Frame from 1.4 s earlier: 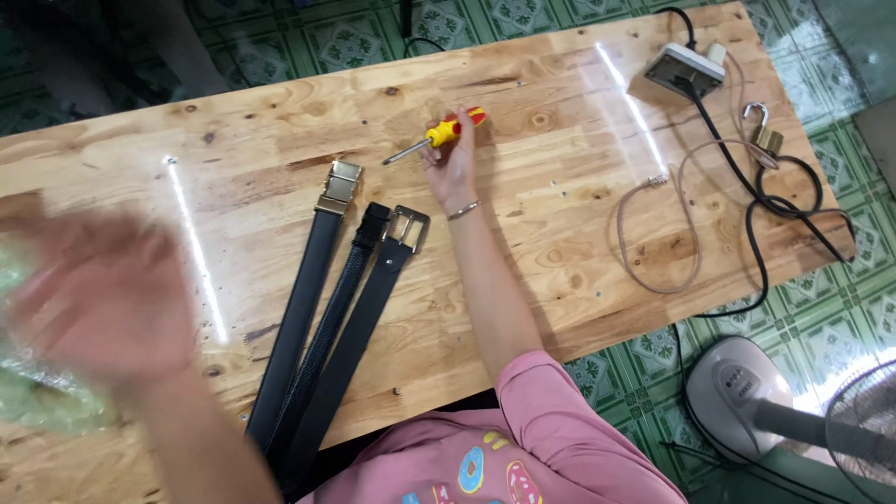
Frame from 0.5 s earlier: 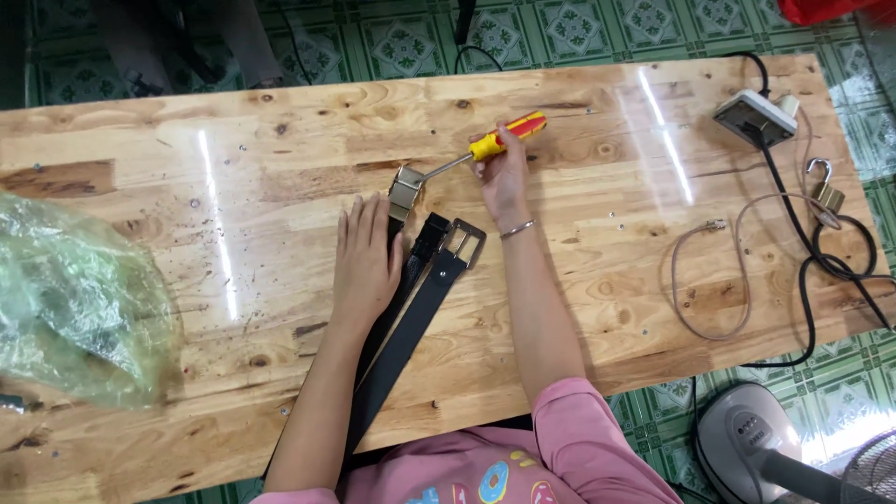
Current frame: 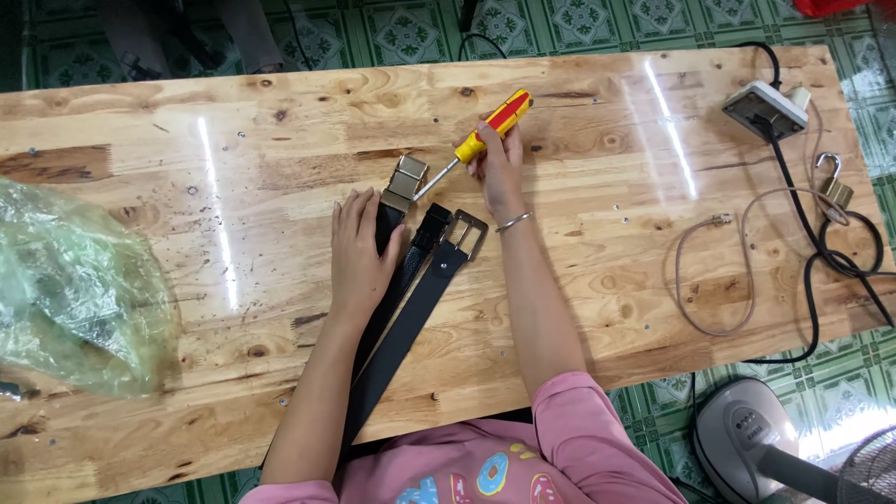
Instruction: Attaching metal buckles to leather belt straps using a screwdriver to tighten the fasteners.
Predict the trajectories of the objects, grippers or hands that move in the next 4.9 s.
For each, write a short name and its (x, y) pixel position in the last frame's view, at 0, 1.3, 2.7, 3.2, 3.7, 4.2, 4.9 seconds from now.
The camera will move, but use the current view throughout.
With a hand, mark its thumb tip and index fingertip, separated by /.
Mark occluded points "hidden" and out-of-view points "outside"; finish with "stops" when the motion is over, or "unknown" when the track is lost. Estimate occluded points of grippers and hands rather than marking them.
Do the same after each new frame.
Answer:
left hand: (404, 227)/(380, 196) (404, 228)/(380, 197) (405, 228)/(381, 197) (404, 228)/(380, 197) (404, 227)/(380, 197) (404, 226)/(380, 197) (433, 250)/(406, 243)

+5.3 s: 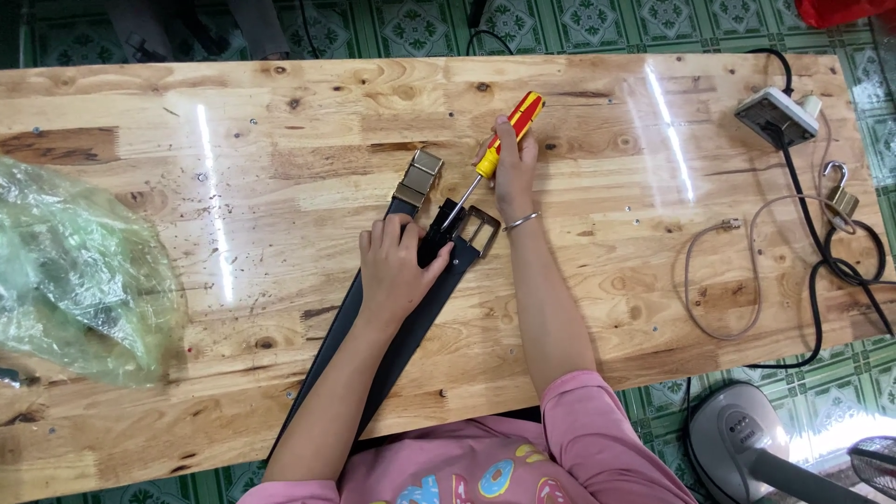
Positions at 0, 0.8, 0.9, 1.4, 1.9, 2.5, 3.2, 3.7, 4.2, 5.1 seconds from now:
yellow and red screwdriver: (494, 155) (493, 156) (493, 156) (489, 156) (492, 157) (491, 156) (512, 156) (517, 156) (521, 156) (502, 150)
left hand: (448, 246)/(420, 241) (450, 243)/(424, 240) (450, 243)/(423, 241) (451, 244)/(425, 241) (451, 242)/(424, 237) (451, 242)/(428, 239) (458, 243)/(427, 228) (456, 248)/(445, 230) (452, 244)/(445, 229) (392, 215)/(390, 201)
right hand: (500, 117)/(496, 129) (499, 116)/(494, 132) (498, 115)/(494, 131) (496, 114)/(490, 130) (498, 113)/(491, 129) (501, 113)/(492, 129) (530, 114)/(509, 128) (536, 112)/(518, 127) (538, 112)/(522, 135) (514, 114)/(501, 136)

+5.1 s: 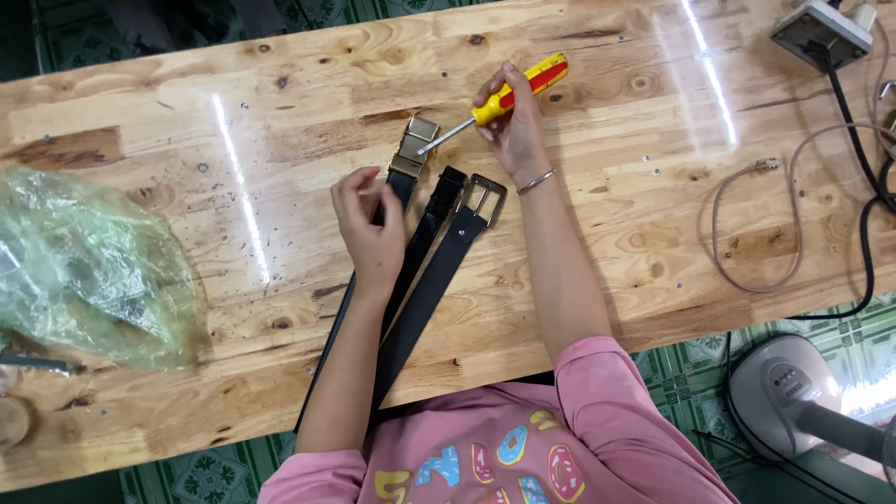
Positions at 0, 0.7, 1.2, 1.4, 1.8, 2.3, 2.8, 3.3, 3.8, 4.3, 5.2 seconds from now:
yellow and red screwdriver: (496, 106) (491, 108) (479, 109) (488, 108) (494, 107) (492, 109) (492, 108) (492, 109) (494, 109) (495, 110) (481, 93)
left hand: (383, 187)/(379, 173) (414, 189)/(393, 161) (415, 189)/(393, 159) (415, 189)/(392, 159) (414, 189)/(392, 158) (414, 189)/(392, 159) (415, 189)/(392, 159) (415, 189)/(393, 160) (414, 190)/(392, 160) (414, 189)/(392, 159) (388, 177)/(385, 153)
right hand: (504, 64)/(493, 90) (497, 69)/(490, 92) (483, 77)/(480, 90) (491, 71)/(487, 93) (505, 66)/(493, 92) (500, 68)/(492, 93) (498, 69)/(491, 93) (501, 68)/(491, 94) (502, 71)/(492, 94) (507, 68)/(493, 93) (493, 74)/(492, 77)

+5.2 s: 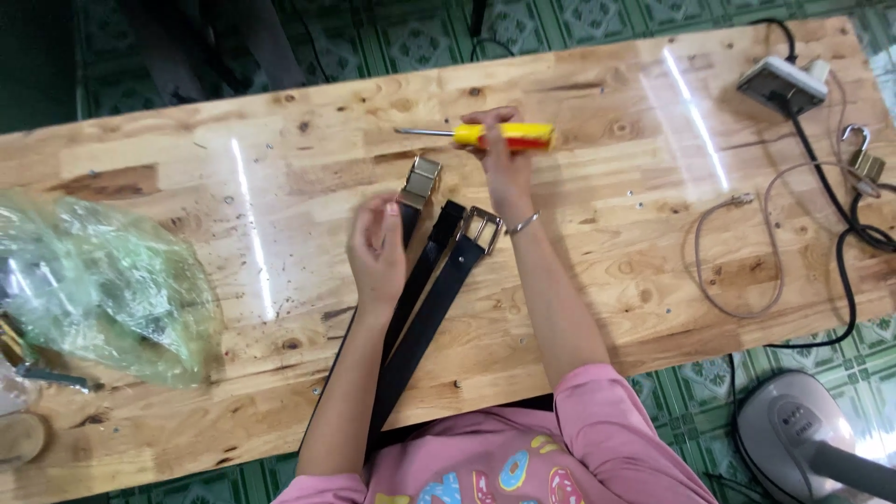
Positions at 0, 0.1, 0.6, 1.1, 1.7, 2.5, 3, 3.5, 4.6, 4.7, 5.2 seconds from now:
yellow and red screwdriver: (476, 134) (450, 142) (476, 122) (886, 282) outside outside (869, 313) (579, 213) (512, 127) stops
left hand: (395, 205)/(393, 184) (384, 191)/(414, 182) (481, 117)/(537, 137) outside/(846, 329) outside/(844, 414) outside/(840, 365) (887, 357)/(829, 349) (611, 241)/(613, 225) outside outside outside
right hand: (486, 119)/(485, 122) (442, 146)/(447, 138) (419, 337)/(414, 313) (418, 380)/(391, 365) (487, 356)/(465, 339) (511, 338)/(493, 315) (482, 323)/(463, 289) (495, 310)/(478, 265) (491, 157)/(498, 149) stops

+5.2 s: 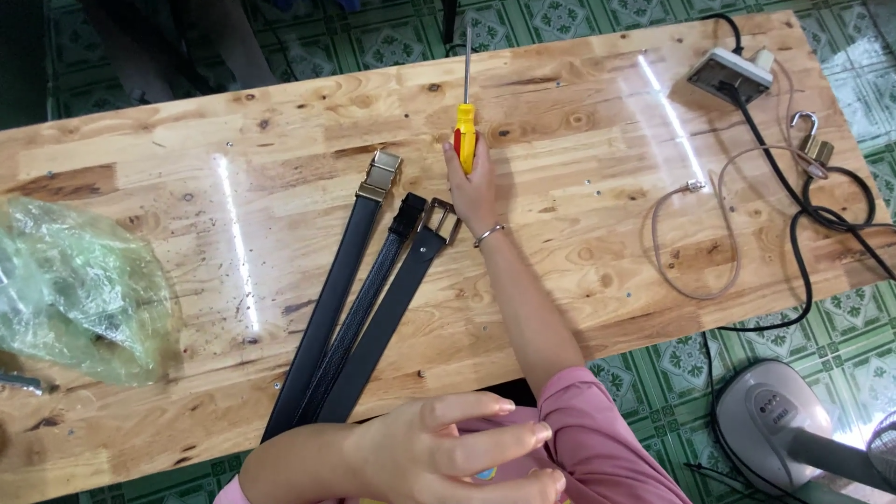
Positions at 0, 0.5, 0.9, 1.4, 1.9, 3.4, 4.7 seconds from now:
yellow and red screwdriver: (466, 112) (466, 112) (458, 113) (457, 107) (470, 102) (456, 153) (444, 159)
left hand: (544, 471)/(562, 481) (535, 479)/(542, 472) (521, 482)/(544, 483) (518, 481)/(554, 488) (378, 194)/(352, 172) (379, 204)/(358, 182) (380, 207)/(357, 186)
right hand: (444, 145)/(451, 139) (446, 146)/(453, 140) (464, 152)/(467, 137) (475, 136)/(475, 119) (499, 128)/(486, 127) (487, 128)/(470, 135) (471, 136)/(460, 141)

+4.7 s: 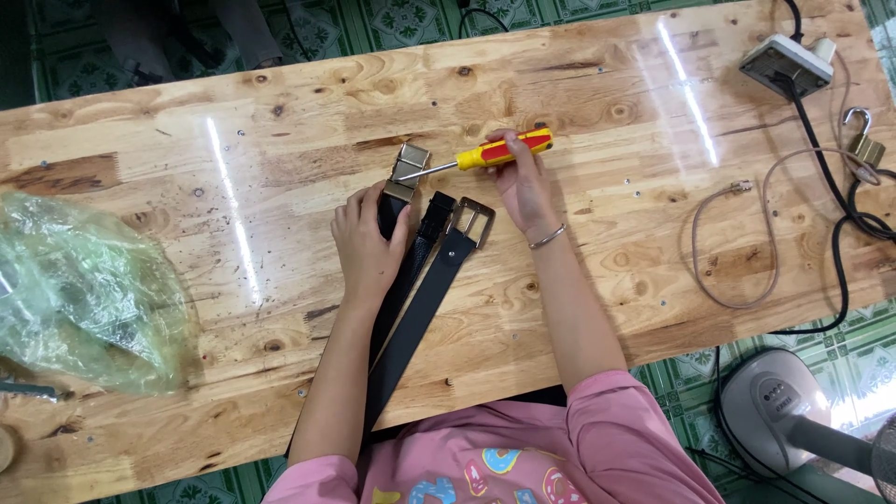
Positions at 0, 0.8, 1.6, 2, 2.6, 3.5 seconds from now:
yellow and red screwdriver: (477, 157) (483, 157) (485, 161) (484, 160) (485, 161) (508, 173)
left hand: (408, 209)/(382, 186) (409, 210)/(383, 186) (410, 211)/(384, 187) (408, 210)/(382, 187) (408, 210)/(384, 186) (435, 246)/(409, 230)
right hand: (510, 134)/(496, 137) (515, 133)/(502, 138) (518, 135)/(506, 142) (517, 135)/(502, 143) (519, 136)/(504, 142) (550, 132)/(520, 150)

